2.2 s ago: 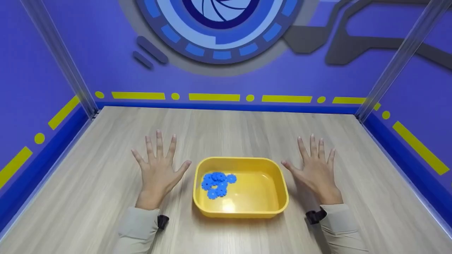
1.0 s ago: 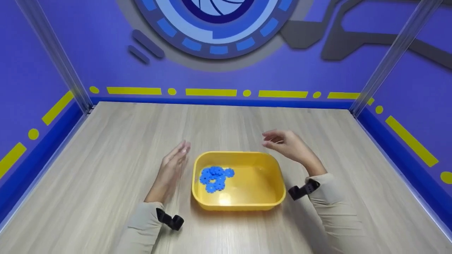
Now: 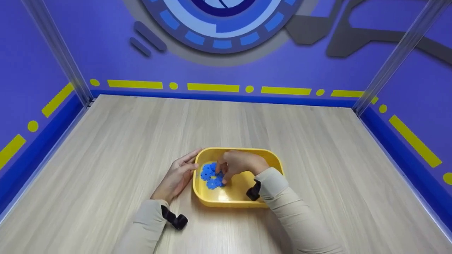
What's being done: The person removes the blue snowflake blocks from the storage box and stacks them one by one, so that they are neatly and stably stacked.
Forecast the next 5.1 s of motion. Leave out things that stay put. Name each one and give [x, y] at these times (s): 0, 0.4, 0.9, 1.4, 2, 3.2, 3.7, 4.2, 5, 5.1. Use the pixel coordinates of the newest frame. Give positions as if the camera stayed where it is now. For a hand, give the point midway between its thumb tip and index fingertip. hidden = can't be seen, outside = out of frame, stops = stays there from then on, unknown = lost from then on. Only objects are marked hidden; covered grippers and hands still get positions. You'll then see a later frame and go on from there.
blue snowflake block: [220, 182] [220, 182] [221, 180] [224, 175] [238, 164] [286, 156] [289, 162] [291, 164] stops
right hand: [222, 180] [223, 183] [224, 180] [227, 175] [241, 163] [291, 156] [295, 162] [297, 164] [296, 161] [294, 159]

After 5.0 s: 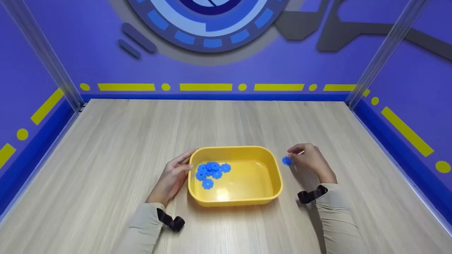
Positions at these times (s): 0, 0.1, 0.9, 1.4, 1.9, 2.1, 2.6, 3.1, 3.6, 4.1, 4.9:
blue snowflake block: [225, 168] [225, 168] [225, 168] [225, 168] [225, 168] [225, 169] [224, 172] [228, 173] [230, 170] [236, 160] [262, 145]
right hand: [291, 157] [289, 155] [262, 145] [238, 158] [227, 170] [227, 172] [227, 177] [230, 174] [231, 170] [239, 159] [267, 145]

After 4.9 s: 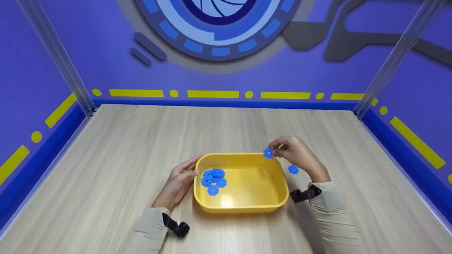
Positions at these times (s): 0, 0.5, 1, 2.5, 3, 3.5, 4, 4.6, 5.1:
blue snowflake block: [268, 153] [284, 157] [292, 166] [293, 169] stops
right hand: [273, 153] [289, 157] [297, 164] [295, 159] [278, 153] [251, 163] [233, 179] [222, 184] [223, 184]

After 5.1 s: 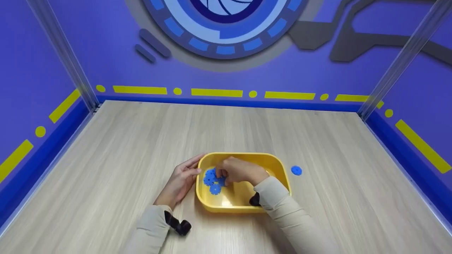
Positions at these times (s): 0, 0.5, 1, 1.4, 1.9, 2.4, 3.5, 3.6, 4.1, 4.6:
blue snowflake block: [222, 181] [227, 182] [230, 183] [234, 176] [242, 169] [257, 162] [288, 158] [290, 159] [296, 166] [297, 169]
right hand: [225, 183] [229, 185] [232, 183] [236, 176] [244, 169] [260, 161] [293, 158] [295, 159] [301, 165] [302, 167]

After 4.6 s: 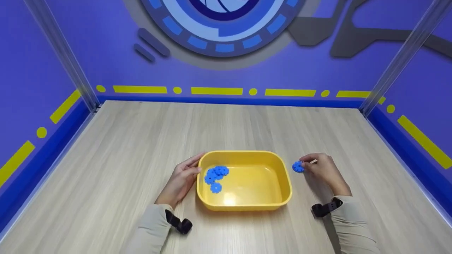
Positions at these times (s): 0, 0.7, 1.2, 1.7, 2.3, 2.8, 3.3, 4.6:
right hand: [303, 165] [303, 166] [303, 165] [302, 157] [285, 151] [261, 155] [241, 162] [230, 178]

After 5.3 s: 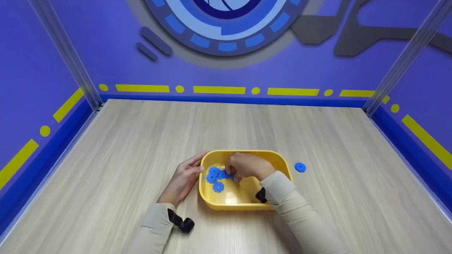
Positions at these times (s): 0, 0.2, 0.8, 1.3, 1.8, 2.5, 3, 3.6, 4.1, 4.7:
blue snowflake block: [232, 175] [232, 175] [241, 178] [247, 172] [257, 164] [275, 158] [287, 155] [297, 160] [300, 164] [301, 166]
right hand: [235, 180] [236, 181] [240, 179] [246, 173] [257, 162] [277, 157] [291, 155] [302, 160] [306, 163] [306, 165]

